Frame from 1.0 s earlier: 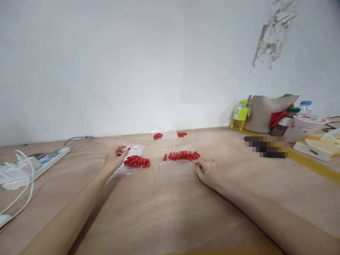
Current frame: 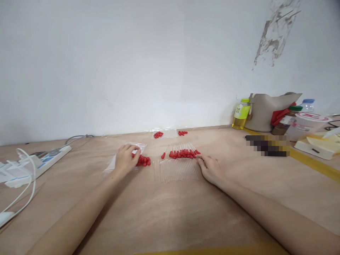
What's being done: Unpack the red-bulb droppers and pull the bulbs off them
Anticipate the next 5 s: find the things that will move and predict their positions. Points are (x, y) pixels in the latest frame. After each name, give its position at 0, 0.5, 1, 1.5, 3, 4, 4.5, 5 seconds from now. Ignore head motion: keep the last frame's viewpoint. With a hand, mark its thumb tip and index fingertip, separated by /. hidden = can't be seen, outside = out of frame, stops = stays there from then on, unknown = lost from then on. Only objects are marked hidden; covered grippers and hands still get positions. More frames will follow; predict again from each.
red rubber bulb: (163, 156) (164, 157) (165, 170) (172, 174) (130, 151) hidden hidden hidden
clear glass dropper tube: (166, 148) (171, 155) (177, 164) (182, 175) (195, 169) hidden hidden hidden
red rubber bulb: hidden hidden hidden hidden (171, 154) (171, 154) (171, 154) (170, 165)
left hand: (139, 150)/(139, 151) (164, 154)/(160, 157) (163, 172)/(162, 173) (175, 179)/(176, 172) (131, 152)/(128, 150) (173, 158)/(171, 151) (171, 152)/(171, 152) (166, 169)/(168, 169)
right hand: (200, 160)/(195, 158) (200, 160)/(198, 160) (191, 171)/(188, 157) (186, 173)/(183, 174) (199, 166)/(196, 165) (203, 161)/(200, 155) (196, 166)/(192, 157) (202, 158)/(199, 151)

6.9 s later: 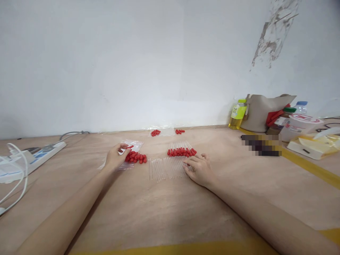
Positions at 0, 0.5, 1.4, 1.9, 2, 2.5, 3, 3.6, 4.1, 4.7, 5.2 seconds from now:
red rubber bulb: (130, 147) (127, 154) hidden hidden hidden hidden hidden hidden hidden hidden hidden
red rubber bulb: hidden hidden hidden (175, 151) (174, 151) (174, 166) (184, 169) (191, 167) (193, 161) stops
clear glass dropper tube: hidden hidden hidden hidden hidden (175, 152) (176, 168) (165, 166) (154, 161) (155, 166) hidden
left hand: (130, 149)/(128, 147) (133, 149)/(132, 148) (163, 168)/(168, 159) (180, 152)/(180, 152) (177, 151)/(178, 150) (172, 178)/(178, 173) (171, 169)/(179, 166) (161, 168)/(162, 168) (151, 160)/(156, 159) (161, 176)/(163, 164) (155, 177)/(161, 168)
right hand: (186, 164)/(183, 164) (185, 175)/(183, 165) (185, 170)/(193, 154) (184, 169)/(192, 153) (185, 168)/(193, 152) (185, 165)/(184, 170) (185, 169)/(183, 171) (194, 166)/(190, 169) (195, 162)/(195, 162) (192, 162)/(190, 160) (194, 158)/(193, 158)

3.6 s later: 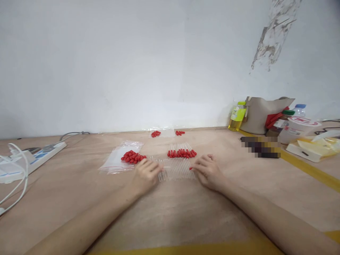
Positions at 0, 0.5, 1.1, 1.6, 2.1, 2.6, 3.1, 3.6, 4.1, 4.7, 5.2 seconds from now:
red rubber bulb: (191, 169) (193, 162) (191, 161) stops
clear glass dropper tube: (165, 168) (154, 162) (156, 168) hidden hidden hidden hidden hidden hidden hidden hidden
red rubber bulb: hidden hidden hidden hidden (185, 153) (185, 160) (179, 176) (178, 182) (186, 176) (198, 159) (198, 159)
clear glass dropper tube: hidden hidden hidden hidden hidden (174, 160) (169, 177) (169, 182) (167, 176) (154, 162) (154, 169)
left hand: (162, 169)/(163, 169) (152, 161)/(156, 160) (162, 178)/(163, 166) (156, 179)/(162, 169) (155, 180)/(160, 171) (155, 172)/(160, 159) (167, 178)/(169, 177) (164, 182)/(168, 182) (154, 176)/(161, 176) (151, 165)/(155, 164) (163, 179)/(163, 170)
right hand: (194, 168)/(190, 171) (195, 164)/(195, 164) (192, 163)/(190, 162) (195, 160)/(193, 160) (181, 152)/(181, 154) (191, 159)/(186, 159) (178, 183)/(178, 175) (179, 184)/(179, 185) (189, 176)/(186, 179) (198, 160)/(198, 161) (196, 160)/(194, 159)

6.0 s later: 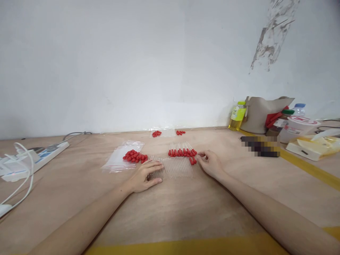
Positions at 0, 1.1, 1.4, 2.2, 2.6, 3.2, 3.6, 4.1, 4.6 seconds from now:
red rubber bulb: hidden (183, 168) (178, 173) (179, 179) (201, 154) (199, 157) (195, 159) stops
clear glass dropper tube: hidden (171, 166) (169, 174) (171, 179) (156, 157) (155, 164) (155, 168) hidden hidden
left hand: (160, 180)/(165, 167) (162, 171)/(166, 159) (168, 175)/(169, 175) (167, 177)/(169, 179) (150, 164)/(156, 159) (154, 164)/(156, 164) (161, 174)/(160, 166) (159, 178)/(162, 166) (159, 181)/(156, 157)
right hand: (199, 157)/(197, 155) (189, 167)/(186, 167) (183, 175)/(179, 172) (181, 180)/(178, 182) (201, 155)/(197, 153) (197, 158)/(197, 158) (192, 158)/(194, 158) (200, 152)/(198, 153) (196, 150)/(196, 154)

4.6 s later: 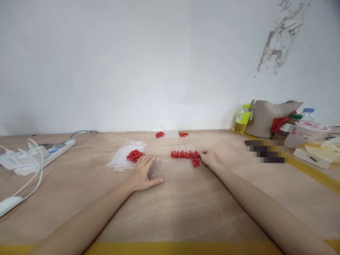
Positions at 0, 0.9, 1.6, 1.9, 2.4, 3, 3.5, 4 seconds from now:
red rubber bulb: (197, 154) (184, 173) (189, 175) (204, 154) (206, 159) stops
clear glass dropper tube: hidden (173, 173) (171, 176) (163, 158) (163, 164) hidden hidden hidden
left hand: (162, 180)/(159, 157) (170, 174)/(172, 174) (161, 175)/(164, 176) (155, 162)/(161, 158) (163, 171)/(164, 163) (165, 180)/(166, 164) (165, 177)/(165, 162) (164, 174)/(166, 162)
right hand: (199, 151)/(199, 155) (183, 176)/(182, 170) (194, 176)/(191, 178) (207, 155)/(203, 152) (201, 158)/(203, 159) (203, 157)/(202, 162) (206, 156)/(204, 155) (196, 153)/(198, 157)

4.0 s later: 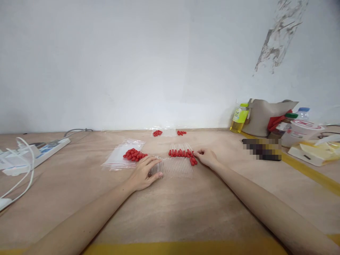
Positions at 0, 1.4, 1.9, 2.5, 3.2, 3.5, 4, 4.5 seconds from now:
red rubber bulb: (203, 159) (203, 159) (203, 159) (203, 159) (203, 159) (203, 150) hidden hidden
red rubber bulb: (193, 153) (180, 174) (179, 178) (204, 154) (201, 159) stops
clear glass dropper tube: hidden (170, 174) (171, 178) (152, 156) (153, 165) hidden hidden hidden
left hand: (161, 173)/(163, 161) (167, 174)/(170, 172) (165, 176)/(167, 177) (148, 159)/(152, 157) (155, 166)/(157, 163) (154, 165)/(155, 164) (154, 165)/(156, 166) (154, 165)/(156, 162)
right hand: (194, 152)/(196, 156) (184, 175)/(181, 174) (182, 178)/(183, 181) (205, 156)/(204, 153) (207, 151)/(203, 147) (202, 153)/(200, 153) (197, 156)/(197, 161) (200, 153)/(199, 158)

